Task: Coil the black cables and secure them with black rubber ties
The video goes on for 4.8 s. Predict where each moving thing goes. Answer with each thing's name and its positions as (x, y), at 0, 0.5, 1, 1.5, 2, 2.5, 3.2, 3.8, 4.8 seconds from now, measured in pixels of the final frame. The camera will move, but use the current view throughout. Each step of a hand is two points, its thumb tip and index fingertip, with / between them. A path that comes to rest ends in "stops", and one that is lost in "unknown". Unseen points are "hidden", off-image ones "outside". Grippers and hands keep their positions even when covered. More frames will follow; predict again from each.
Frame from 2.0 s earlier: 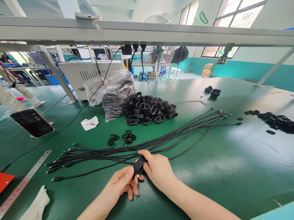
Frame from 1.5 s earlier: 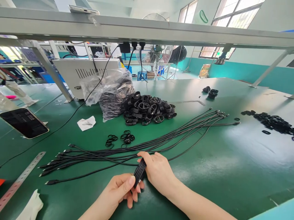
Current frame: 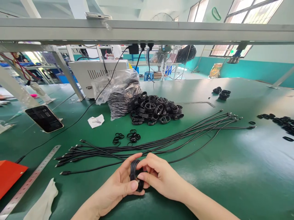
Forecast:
coiled black cable: (136, 175) (133, 180) (136, 174) (140, 172) (141, 172) (139, 171) (136, 175) (142, 172) (139, 171)
left hand: (138, 183)/(140, 156) (131, 189)/(137, 160) (141, 186)/(141, 159) (146, 186)/(142, 158) (145, 184)/(143, 156) (145, 185)/(143, 158) (138, 185)/(139, 160) (138, 173)/(139, 151) (145, 183)/(143, 154)
right hand: (141, 175)/(139, 172) (144, 170)/(144, 172) (145, 161)/(143, 157) (139, 169)/(147, 174) (139, 169)/(148, 172) (139, 166)/(149, 173) (144, 166)/(147, 170) (145, 160)/(151, 166) (139, 173)/(145, 166)

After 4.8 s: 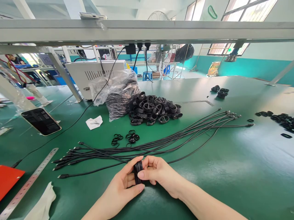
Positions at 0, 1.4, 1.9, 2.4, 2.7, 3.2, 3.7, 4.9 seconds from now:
left hand: (144, 184)/(142, 155) (142, 176)/(143, 157) (144, 180)/(140, 159) (138, 169)/(144, 181) (141, 171)/(149, 177) (140, 174)/(143, 179) (141, 175)/(139, 165) (140, 176)/(139, 168)
right hand: (138, 175)/(145, 167) (132, 193)/(131, 163) (134, 194)/(134, 156) (134, 192)/(139, 156) (134, 190)/(138, 157) (138, 185)/(138, 157) (140, 180)/(136, 155) (146, 169)/(137, 153)

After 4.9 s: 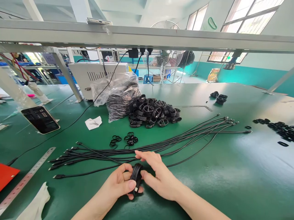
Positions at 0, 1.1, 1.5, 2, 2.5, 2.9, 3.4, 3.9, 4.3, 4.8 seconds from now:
coiled black cable: (136, 178) (137, 175) (131, 174) (131, 180) (133, 180) (133, 185) (134, 181) (135, 175) (136, 175) (132, 178)
left hand: (137, 180)/(137, 171) (134, 171)/(137, 173) (129, 168)/(133, 154) (131, 175)/(136, 162) (135, 185)/(137, 162) (131, 195)/(137, 166) (129, 183)/(136, 158) (138, 183)/(136, 155) (140, 186)/(139, 161) (136, 189)/(135, 161)
right hand: (144, 172)/(135, 155) (144, 165)/(140, 170) (140, 176)/(138, 163) (135, 185)/(130, 188) (135, 180)/(136, 182) (139, 169)/(143, 175) (140, 165)/(140, 166) (137, 172)/(141, 174) (135, 176)/(144, 177) (142, 161)/(138, 169)

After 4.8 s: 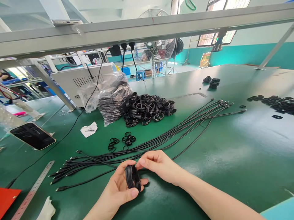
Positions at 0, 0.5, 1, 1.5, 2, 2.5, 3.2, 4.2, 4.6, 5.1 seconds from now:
long black cable: (173, 158) (173, 158) (173, 158) (173, 158) (173, 158) (173, 158) (173, 158) (173, 158) (152, 182) (195, 197)
left hand: (138, 188)/(135, 161) (137, 188)/(135, 161) (138, 187)/(134, 159) (144, 186)/(139, 161) (140, 181)/(141, 163) (136, 172)/(143, 167) (130, 166)/(138, 163) (110, 156)/(113, 148) (123, 160)/(124, 155) (117, 153)/(120, 148)
right hand: (139, 160)/(137, 168) (139, 177)/(141, 176) (139, 165)/(141, 163) (133, 181)/(145, 179) (135, 201)/(128, 159) (132, 190)/(125, 167) (134, 197)/(130, 159) (142, 143)/(142, 139) (151, 163)/(153, 167) (158, 158)/(153, 160)

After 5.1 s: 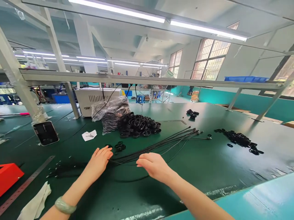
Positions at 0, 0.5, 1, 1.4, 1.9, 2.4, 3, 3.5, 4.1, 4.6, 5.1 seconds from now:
long black cable: (154, 173) (181, 164) (168, 151) (169, 144) (158, 151) (154, 148) (145, 153) (136, 156) (132, 174) (128, 158) (112, 172)
left hand: (109, 158)/(113, 154) (117, 169)/(117, 174) (116, 179)/(130, 181) (125, 173)/(133, 166) (107, 157)/(114, 144) (105, 156)/(109, 142) (123, 171)/(132, 167) (107, 156)/(116, 148) (104, 155)/(112, 145) (117, 162)/(130, 163) (97, 153)/(103, 141)
right hand: (140, 160)/(137, 163) (124, 165)/(120, 161) (115, 160)/(119, 161) (121, 155)/(126, 159) (114, 167)/(112, 176) (120, 183)/(120, 185) (118, 162)/(117, 164) (115, 169)/(112, 176) (115, 182)/(113, 184) (118, 162)/(120, 163) (114, 181)/(117, 184)

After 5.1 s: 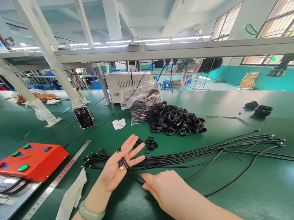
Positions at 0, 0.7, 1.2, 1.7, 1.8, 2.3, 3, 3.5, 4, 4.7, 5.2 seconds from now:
long black cable: (147, 182) (148, 161) (137, 169) (137, 175) (130, 162) (126, 159) (140, 167) (136, 184) (135, 174) (137, 176) (135, 171)
left hand: (127, 148)/(133, 133) (143, 159)/(161, 168) (128, 149)/(132, 137) (139, 158)/(154, 167) (124, 149)/(132, 147) (129, 146)/(132, 136) (140, 154)/(142, 170) (147, 165)/(157, 178) (143, 157)/(150, 160) (149, 170)/(156, 167) (148, 170)/(151, 167)
right hand: (147, 186)/(150, 188) (150, 155)/(149, 158) (161, 190)/(155, 188) (155, 151)/(155, 155) (156, 150)/(153, 151) (153, 177)/(155, 184) (142, 167)/(138, 177) (151, 167)/(147, 174) (146, 165)/(145, 176) (143, 181)/(145, 183) (144, 177)/(145, 175)

